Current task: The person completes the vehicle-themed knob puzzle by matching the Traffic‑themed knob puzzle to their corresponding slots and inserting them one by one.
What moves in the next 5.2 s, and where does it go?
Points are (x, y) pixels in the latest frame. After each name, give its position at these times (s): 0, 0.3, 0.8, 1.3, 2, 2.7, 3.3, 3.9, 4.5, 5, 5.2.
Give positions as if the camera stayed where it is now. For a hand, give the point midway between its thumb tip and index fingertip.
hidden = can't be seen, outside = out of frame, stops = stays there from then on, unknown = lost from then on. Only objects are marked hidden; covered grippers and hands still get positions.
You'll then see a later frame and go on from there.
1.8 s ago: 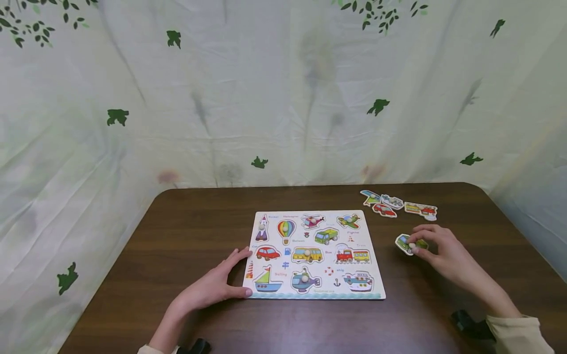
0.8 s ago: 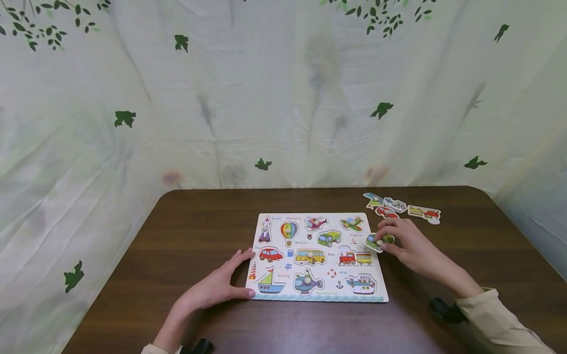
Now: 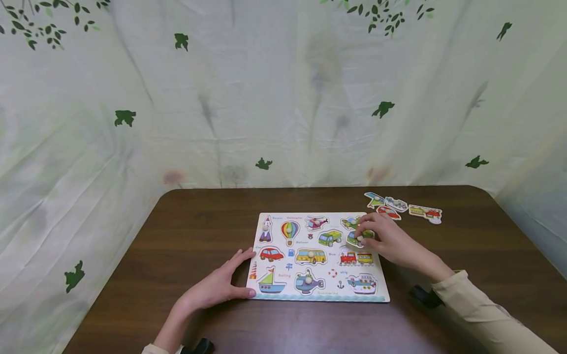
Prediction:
green truck puzzle piece: (360, 239) (351, 235) (341, 233) (331, 236) stops
right hand: (350, 240) (343, 237) (334, 235) (323, 239) (320, 241) (325, 236) (346, 227) (374, 219) (380, 213) stops

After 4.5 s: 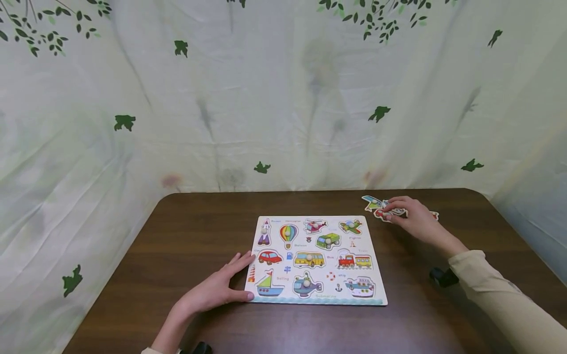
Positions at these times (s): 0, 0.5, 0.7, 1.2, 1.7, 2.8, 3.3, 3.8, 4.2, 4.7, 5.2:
red car puzzle piece: (385, 215) (385, 216) (385, 215) (384, 215) (384, 215) (371, 221) (358, 226) (344, 231) (332, 235) (318, 241) (303, 244)
right hand: (377, 215) (375, 214) (375, 214) (375, 215) (375, 214) (362, 223) (349, 227) (335, 233) (323, 238) (309, 243) (296, 247)

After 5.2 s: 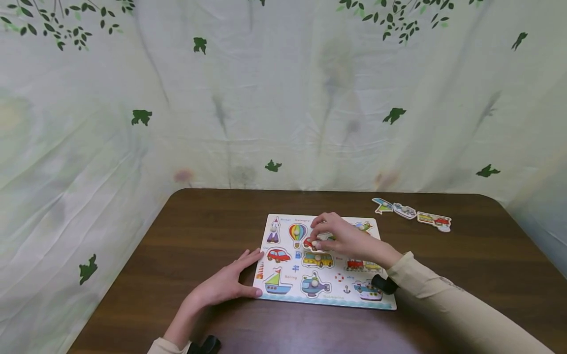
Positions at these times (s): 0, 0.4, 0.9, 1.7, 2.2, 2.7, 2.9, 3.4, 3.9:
red car puzzle piece: (314, 244) (305, 247) (292, 250) (278, 255) stops
right hand: (306, 246) (296, 249) (283, 252) (268, 255) (266, 255) (271, 251) (278, 249) (309, 233) (339, 219)

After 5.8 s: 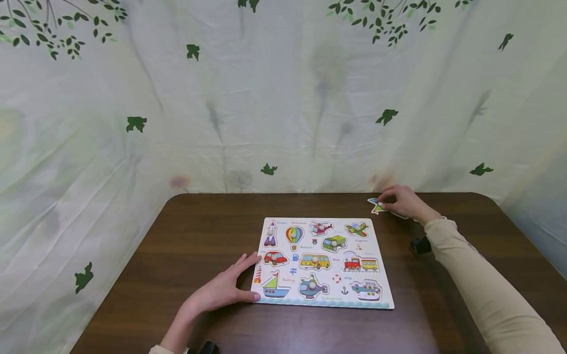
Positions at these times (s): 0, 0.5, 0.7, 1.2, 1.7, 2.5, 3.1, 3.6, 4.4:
sailboat puzzle piece: (378, 206) (377, 205) (377, 204) (370, 209) (361, 218) (351, 238) (339, 250) (325, 261) (305, 276)
right hand: (371, 204) (371, 204) (370, 203) (363, 208) (355, 219) (345, 239) (333, 252) (320, 262) (302, 275)

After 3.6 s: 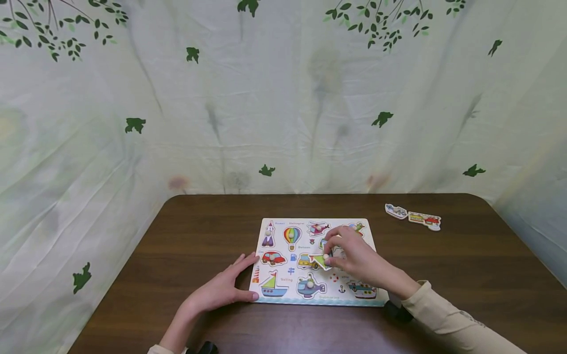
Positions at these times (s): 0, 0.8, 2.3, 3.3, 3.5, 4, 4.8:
sailboat puzzle piece: (322, 260) (303, 275) (276, 284) stops
right hand: (318, 261) (299, 274) (271, 286) (270, 286) stops

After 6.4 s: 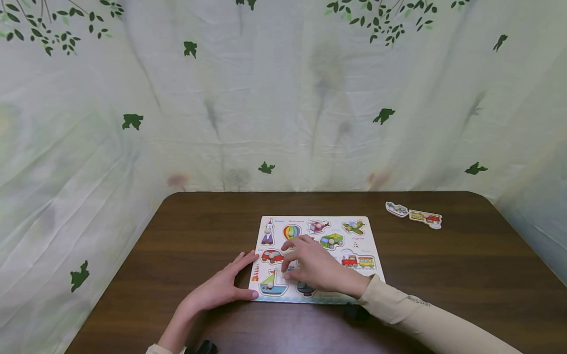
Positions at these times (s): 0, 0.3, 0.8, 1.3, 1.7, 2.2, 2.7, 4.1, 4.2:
right hand: (276, 275) (289, 264) (319, 249) (351, 239) (373, 227) (393, 213) (391, 208) stops

